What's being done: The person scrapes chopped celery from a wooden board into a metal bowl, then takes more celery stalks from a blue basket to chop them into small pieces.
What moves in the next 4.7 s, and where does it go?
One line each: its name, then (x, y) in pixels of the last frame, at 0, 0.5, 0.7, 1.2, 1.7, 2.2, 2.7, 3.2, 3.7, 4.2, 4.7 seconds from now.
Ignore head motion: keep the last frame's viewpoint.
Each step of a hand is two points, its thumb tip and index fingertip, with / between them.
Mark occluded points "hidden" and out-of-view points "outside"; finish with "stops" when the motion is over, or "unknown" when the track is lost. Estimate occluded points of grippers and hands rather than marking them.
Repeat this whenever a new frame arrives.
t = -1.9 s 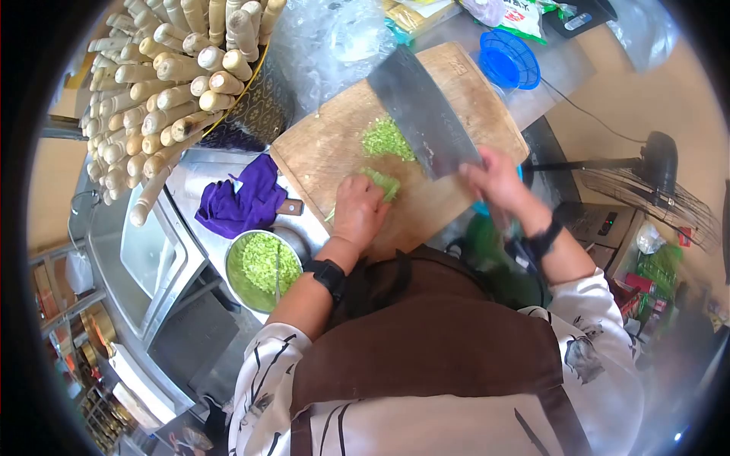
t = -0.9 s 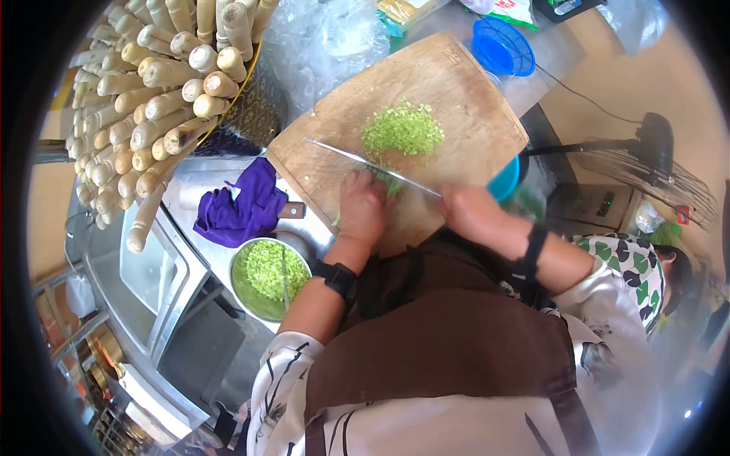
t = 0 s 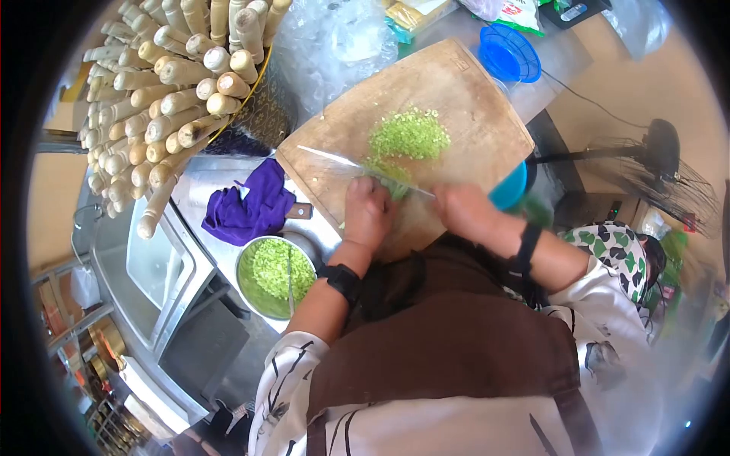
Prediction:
steel cleaver: (371, 172) (374, 181) (371, 170) (361, 173) (364, 179) (389, 192) (387, 195) (377, 186) (361, 177) (358, 187) (367, 189)
bunch of celery stalks: (384, 187) (385, 191) (385, 190) (383, 192) (382, 197) (382, 201) (382, 203) (381, 200) (382, 200) (383, 207) (380, 208)
right hand: (437, 201)/(442, 200) (445, 211)/(450, 213) (439, 201)/(444, 202) (432, 204)/(436, 204) (440, 213)/(444, 214) (463, 227)/(467, 228) (466, 225)/(468, 225) (449, 220)/(455, 218) (430, 207)/(435, 207) (429, 215)/(433, 215) (437, 222)/(442, 223)

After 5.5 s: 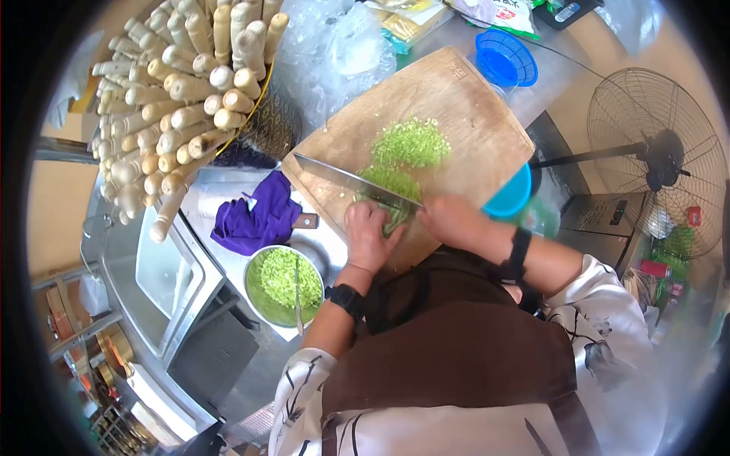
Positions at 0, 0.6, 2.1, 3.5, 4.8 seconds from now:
steel cleaver: (360, 185) (395, 144) (363, 176) (383, 183) (387, 198)
bunch of celery stalks: (386, 215) (386, 197) (386, 197) (385, 200) (380, 210)
left hand: (398, 227)/(385, 221) (400, 214)/(390, 214) (397, 211)/(386, 210) stops
right hand: (419, 215)/(430, 217) (450, 182)/(459, 183) (439, 206)/(438, 203) (458, 218)/(459, 217) (463, 226)/(465, 226)

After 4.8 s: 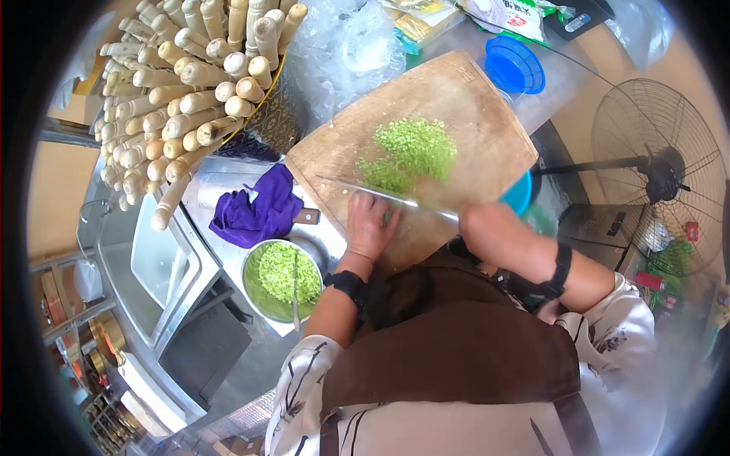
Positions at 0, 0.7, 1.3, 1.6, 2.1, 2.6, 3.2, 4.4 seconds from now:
steel cleaver: (391, 197) (372, 194) (365, 192) (379, 197) (367, 193) (358, 192) (367, 193) (377, 208)
left hand: (395, 211)/(388, 209) (393, 214)/(386, 211) (393, 214)/(386, 212) (392, 216)/(385, 214) (391, 215)/(385, 214) (390, 215)/(387, 214) (387, 214)/(383, 215) (384, 222)/(379, 220)
right hand: (466, 229)/(468, 229) (449, 225)/(449, 225) (439, 220)/(440, 219) (454, 226)/(456, 226) (439, 218)/(439, 216) (433, 217)/(432, 216) (439, 219)/(439, 220) (447, 232)/(452, 233)

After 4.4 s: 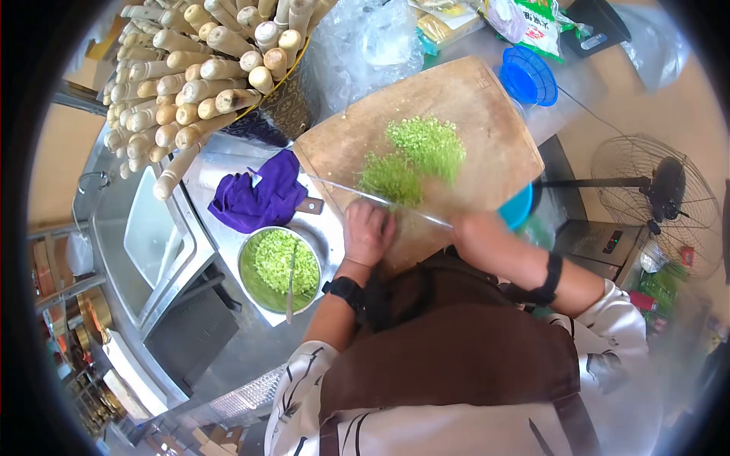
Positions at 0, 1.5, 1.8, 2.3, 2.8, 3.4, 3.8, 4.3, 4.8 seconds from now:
steel cleaver: (384, 203) (447, 144) (454, 154) (453, 150) (445, 158) (412, 184) (399, 195) (395, 205) (394, 203)
left hand: (389, 218)/(384, 216) (395, 171)/(399, 164) (406, 161)/(404, 158) (371, 165)/(368, 160) (381, 179)/(379, 175) (394, 216)/(378, 206) (392, 214)/(384, 210) stops
right hand: (452, 233)/(457, 234) (490, 207)/(496, 209) (491, 215)/(497, 220) (492, 210)/(497, 216) (487, 215)/(493, 220) (468, 228)/(474, 231) (458, 233)/(465, 235) (465, 240)/(464, 237) (458, 237)/(467, 238)

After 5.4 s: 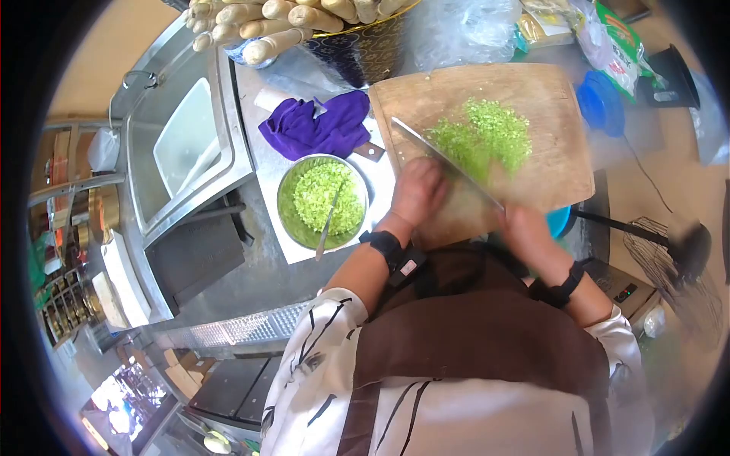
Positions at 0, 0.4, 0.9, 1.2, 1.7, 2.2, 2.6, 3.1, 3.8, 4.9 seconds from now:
steel cleaver: (449, 164) (455, 167) (451, 166) (452, 158) (437, 162) (435, 159) (434, 159) (444, 171) (446, 190) (445, 208)
bunch of celery stalks: hidden hidden hidden (438, 185) (432, 187) (431, 188) (430, 190) (426, 193) (417, 205) (415, 217)
left hand: (444, 182)/(440, 177) (445, 183)/(442, 177) (445, 183)/(443, 178) (447, 189)/(440, 181) (442, 185)/(440, 182) (441, 185)/(440, 181) (442, 188)/(440, 182) (437, 189)/(435, 187) (428, 199)/(427, 195) (429, 212)/(424, 207)
right hand: (498, 215)/(508, 218) (501, 221)/(512, 225) (496, 219)/(505, 224) (497, 214)/(506, 220) (494, 217)/(496, 218) (491, 216)/(493, 218) (486, 213)/(491, 217) (494, 222)/(500, 224) (499, 231)/(503, 233) (495, 246)/(500, 247)

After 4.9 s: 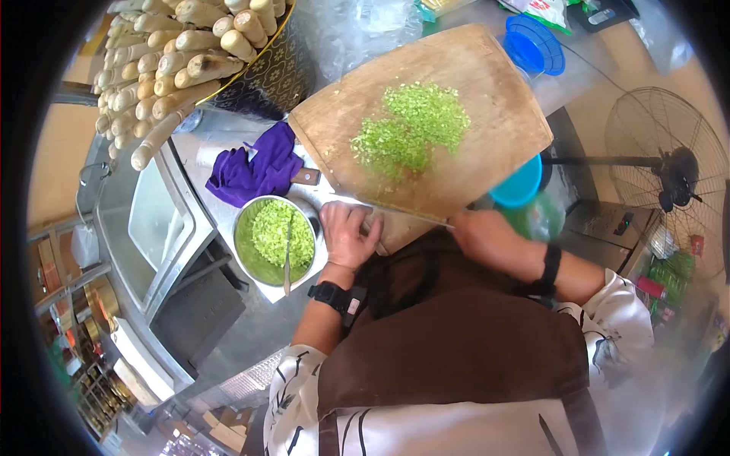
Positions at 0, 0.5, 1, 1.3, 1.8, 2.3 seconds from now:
steel cleaver: (390, 209) (388, 203) (389, 187) (388, 194) (391, 186) (433, 103)
pile of chopped celery: (414, 124) (414, 124) (414, 124) (414, 124) (414, 124) (400, 138)
left hand: (377, 217)/(369, 214) (373, 217)/(368, 219) (374, 202)/(369, 205) (375, 201)/(366, 204) (376, 199)/(365, 206) (355, 162)/(369, 157)
right hand: (453, 230)/(459, 229) (453, 228)/(459, 227) (456, 218)/(462, 217) (456, 222)/(463, 221) (453, 217)/(465, 219) (461, 155)/(468, 177)

